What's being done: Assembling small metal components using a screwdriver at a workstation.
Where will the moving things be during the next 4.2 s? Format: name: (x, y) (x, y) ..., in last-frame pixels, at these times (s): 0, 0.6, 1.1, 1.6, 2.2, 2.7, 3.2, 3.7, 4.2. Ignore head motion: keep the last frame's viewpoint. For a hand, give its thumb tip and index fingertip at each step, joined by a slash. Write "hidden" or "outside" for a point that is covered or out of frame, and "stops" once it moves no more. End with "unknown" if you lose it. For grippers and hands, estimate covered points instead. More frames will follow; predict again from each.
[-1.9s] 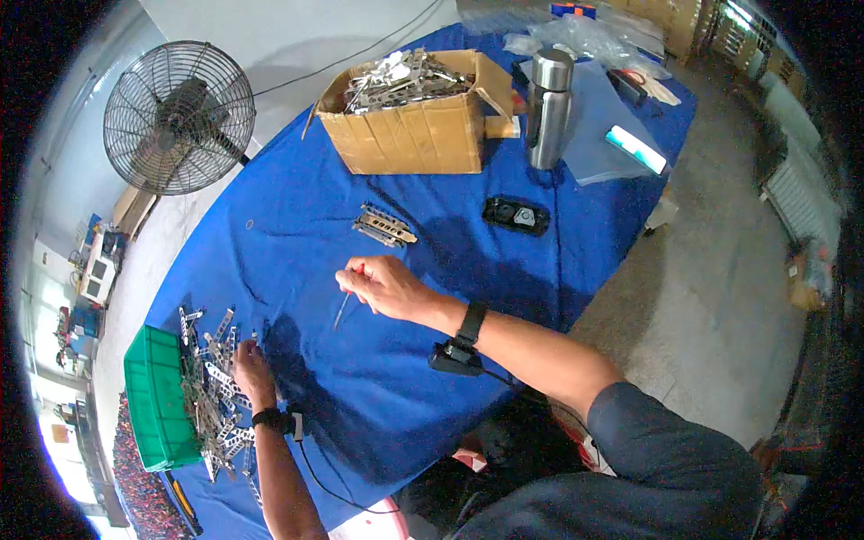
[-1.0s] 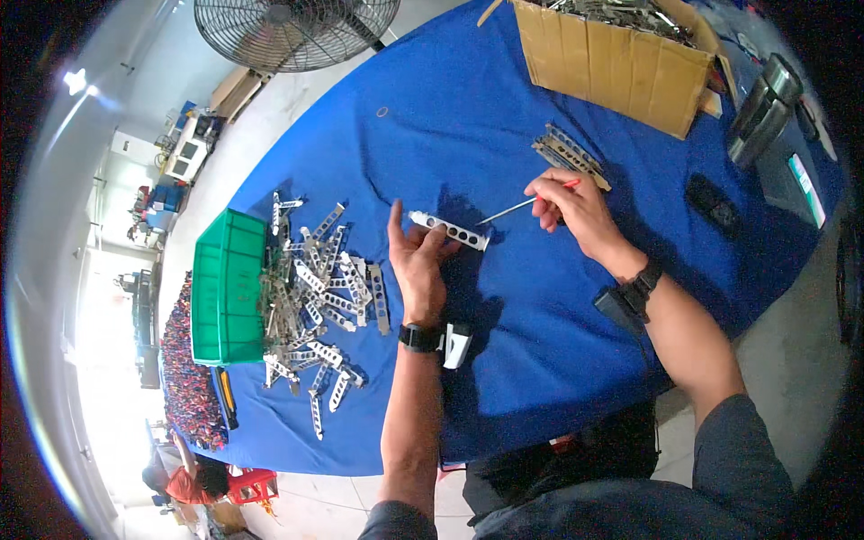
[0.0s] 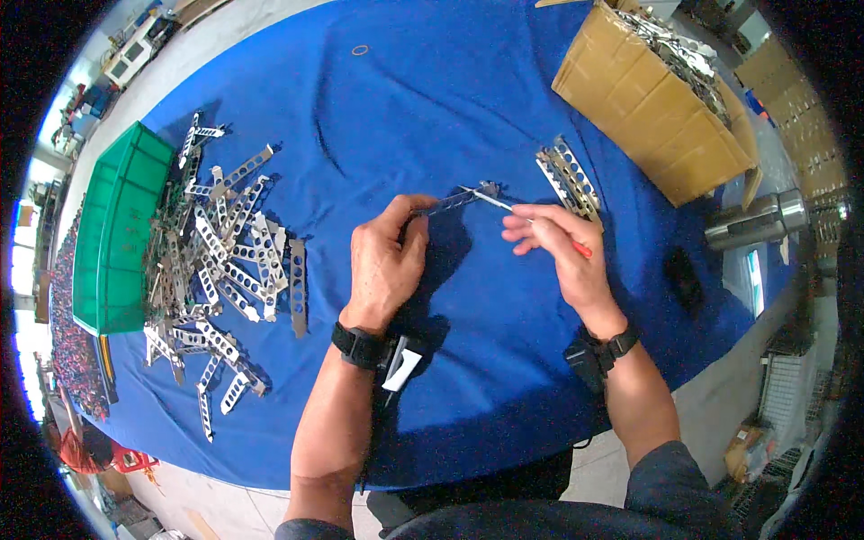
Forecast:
thin red-handled metal tool: (527, 216) (537, 225) (534, 228) (526, 228) (497, 270) (477, 285) stops
perforated metal hinge bracket: (452, 201) (447, 198) (441, 200) (439, 205) (435, 211) stops
left hand: (418, 223)/(425, 206) (410, 216)/(415, 201) (407, 212)/(412, 198) (370, 363)/(362, 349) outside/(375, 536) outside outside outside outside
right hand: (550, 207)/(524, 216) (544, 212)/(522, 211) (531, 207)/(512, 208) (538, 184)/(519, 172) (507, 221)/(489, 200) (512, 223)/(485, 214) (512, 225)/(485, 215) (515, 226)/(485, 210) (577, 515)/(569, 506)

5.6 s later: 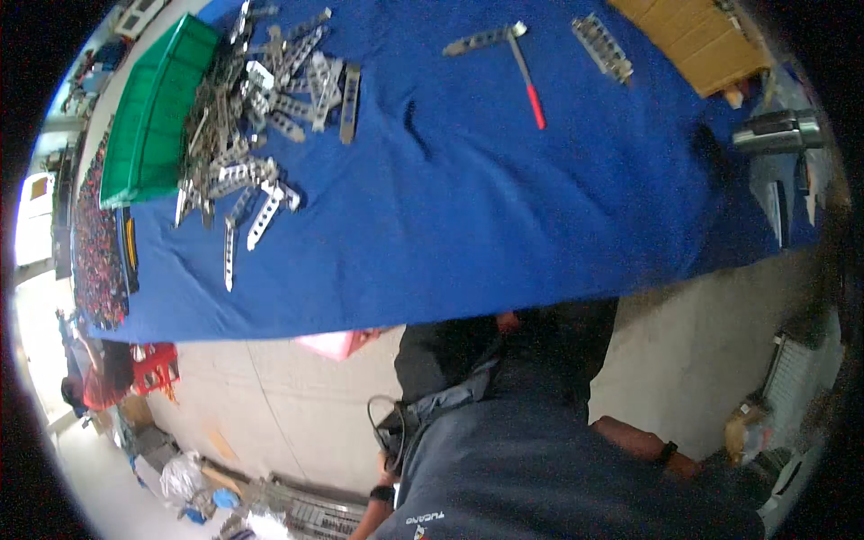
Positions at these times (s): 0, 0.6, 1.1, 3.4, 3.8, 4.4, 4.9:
thin red-handled metal tool: (527, 78) (527, 78) (542, 73) (565, 55) stops
left hand: (399, 444)/(402, 442) (404, 427)/(404, 425) (312, 430)/(322, 430) (443, 55)/(451, 45) (446, 54)/(454, 42) (439, 58)/(451, 44) (440, 58)/(450, 42)
right hand: (589, 445)/(586, 444) (584, 181)/(602, 177) (542, 94)/(552, 99) (555, 55)/(539, 54) (555, 53)/(540, 53) (553, 51)/(539, 53) (558, 47)/(541, 53)

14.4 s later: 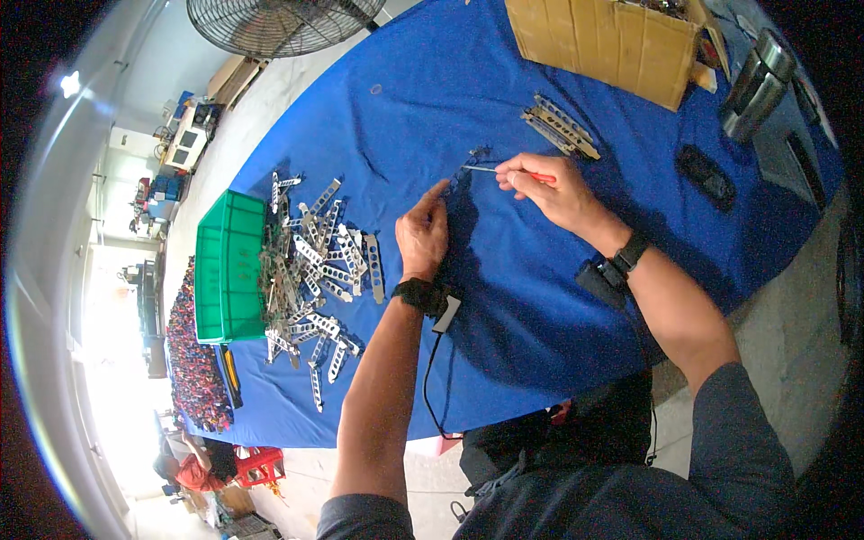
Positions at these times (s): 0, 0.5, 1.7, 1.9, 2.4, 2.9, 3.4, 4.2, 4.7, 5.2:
thin red-handled metal tool: (509, 171) (513, 170) (486, 185) (502, 181) (496, 184) (503, 182) (507, 180) (504, 180) (509, 182) (499, 193)
perforated metal hinge bracket: (463, 170) (463, 172) (446, 178) (459, 171) (454, 172) (464, 173) stops
right hand: (511, 173)/(501, 177) (513, 169)/(505, 174) (483, 191)/(483, 191) (497, 184)/(496, 184) (490, 187)/(488, 188) (500, 187)/(494, 186) (505, 180)/(499, 186) (505, 177)/(498, 184) (506, 181)/(501, 187) (499, 193)/(490, 194)

